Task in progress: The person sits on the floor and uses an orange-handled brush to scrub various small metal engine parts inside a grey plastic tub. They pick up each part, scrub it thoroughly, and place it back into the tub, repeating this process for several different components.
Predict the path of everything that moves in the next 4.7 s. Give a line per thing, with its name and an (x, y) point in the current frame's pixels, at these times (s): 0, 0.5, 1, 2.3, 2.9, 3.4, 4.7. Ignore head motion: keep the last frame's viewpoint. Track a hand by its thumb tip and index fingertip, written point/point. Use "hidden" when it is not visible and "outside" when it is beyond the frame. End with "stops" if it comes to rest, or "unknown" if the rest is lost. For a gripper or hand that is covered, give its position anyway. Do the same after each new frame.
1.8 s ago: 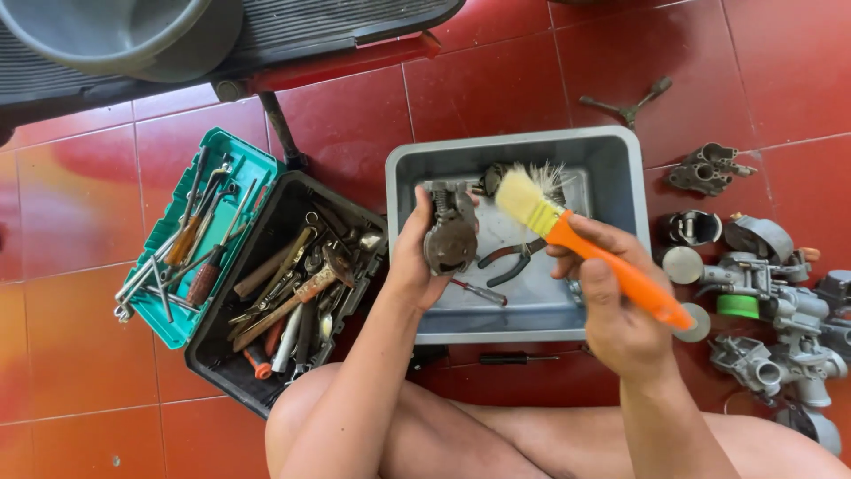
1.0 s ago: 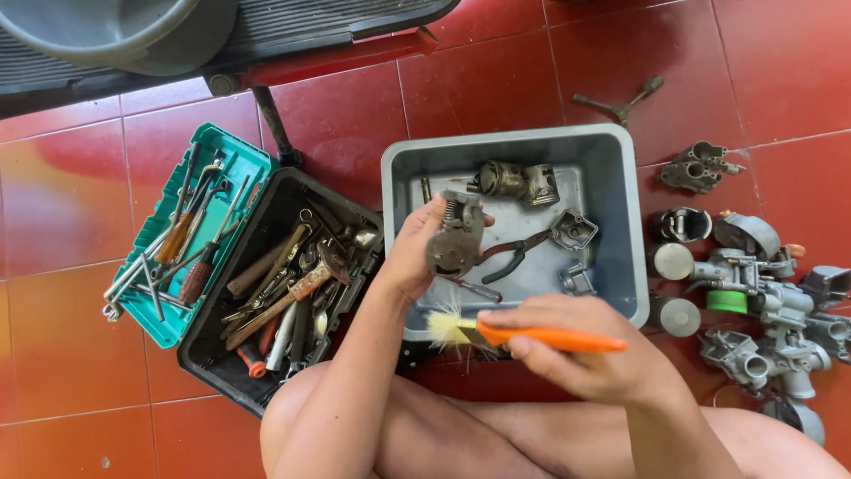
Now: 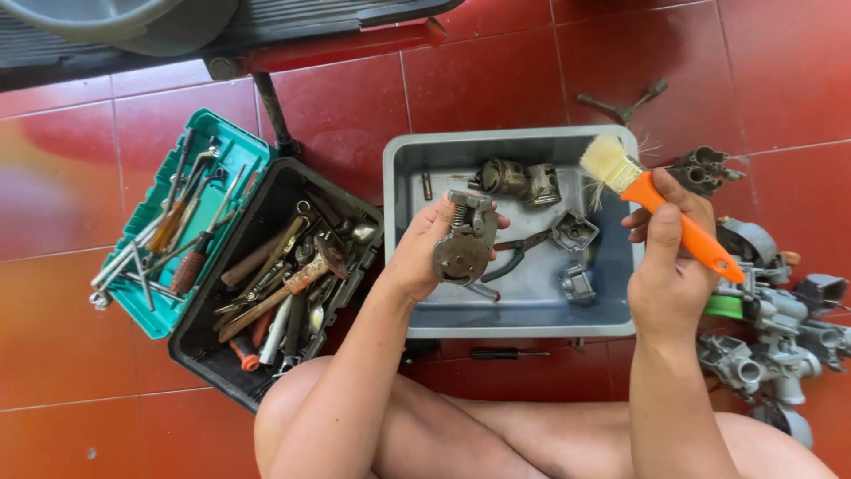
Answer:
orange-handled brush: (660, 206) (567, 244) (540, 259) (538, 242) (552, 251) (546, 270) (544, 260)
carburetor part with round plate and spring: (464, 245) (481, 245) (491, 256) (493, 223) (505, 233) (498, 242) (494, 229)
left hand: (451, 191)/(488, 207) (482, 214)/(482, 212) (487, 215)/(483, 233) (482, 210)/(479, 208) (480, 214)/(490, 210) (449, 207)/(477, 208) (441, 201)/(470, 206)
right hand: (667, 208)/(658, 174) (537, 239)/(535, 214) (497, 281)/(506, 219) (497, 265)/(505, 218) (495, 257)/(516, 207) (478, 271)/(518, 215) (490, 283)/(523, 191)

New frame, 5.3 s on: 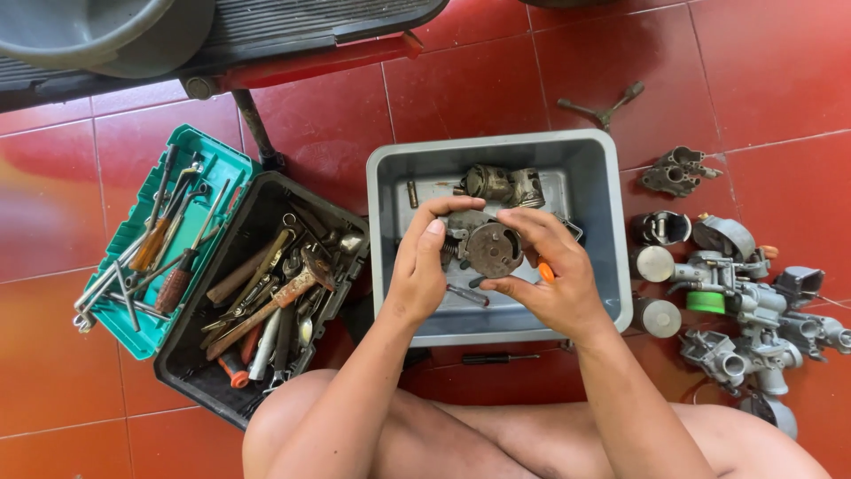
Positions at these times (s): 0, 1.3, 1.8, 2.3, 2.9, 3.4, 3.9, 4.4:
orange-handled brush: (543, 269) (546, 271) (539, 275) (530, 278) (524, 275) (531, 277) (531, 279) (517, 300)
carburetor part with round plate and spring: (485, 247) (503, 247) (494, 251) (481, 267) (475, 249) (476, 254) (482, 261) (466, 274)
left hand: (435, 219)/(472, 202) (449, 235)/(470, 237) (441, 228)/(463, 234) (444, 223)/(465, 237) (424, 212)/(449, 222) (426, 216)/(452, 229) (433, 218)/(457, 234) (423, 219)/(448, 238)
right hand: (477, 286)/(499, 214) (473, 265)/(529, 227) (468, 275)/(498, 223) (470, 302)/(477, 244) (459, 279)/(491, 221) (465, 284)/(489, 224) (473, 305)/(487, 225) (453, 313)/(472, 244)

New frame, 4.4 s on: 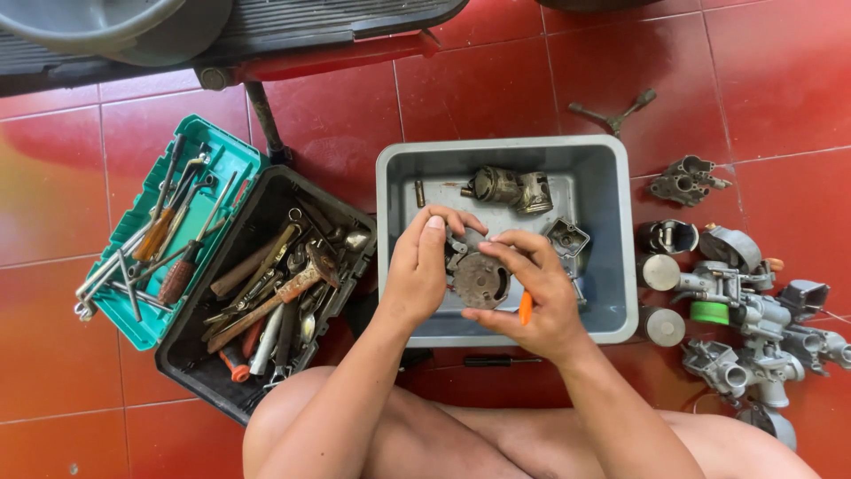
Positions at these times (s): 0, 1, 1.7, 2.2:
orange-handled brush: (527, 301) (544, 288) (542, 281) (534, 253)
carburetor part with round plate and spring: (476, 273) (488, 263) (484, 270) (471, 232)
left hand: (434, 216)/(458, 236) (438, 219)/(465, 233) (446, 217)/(466, 238) (419, 197)/(442, 206)
right hand: (462, 312)/(483, 243) (469, 292)/(509, 241) (481, 309)/(486, 246) (486, 277)/(500, 208)

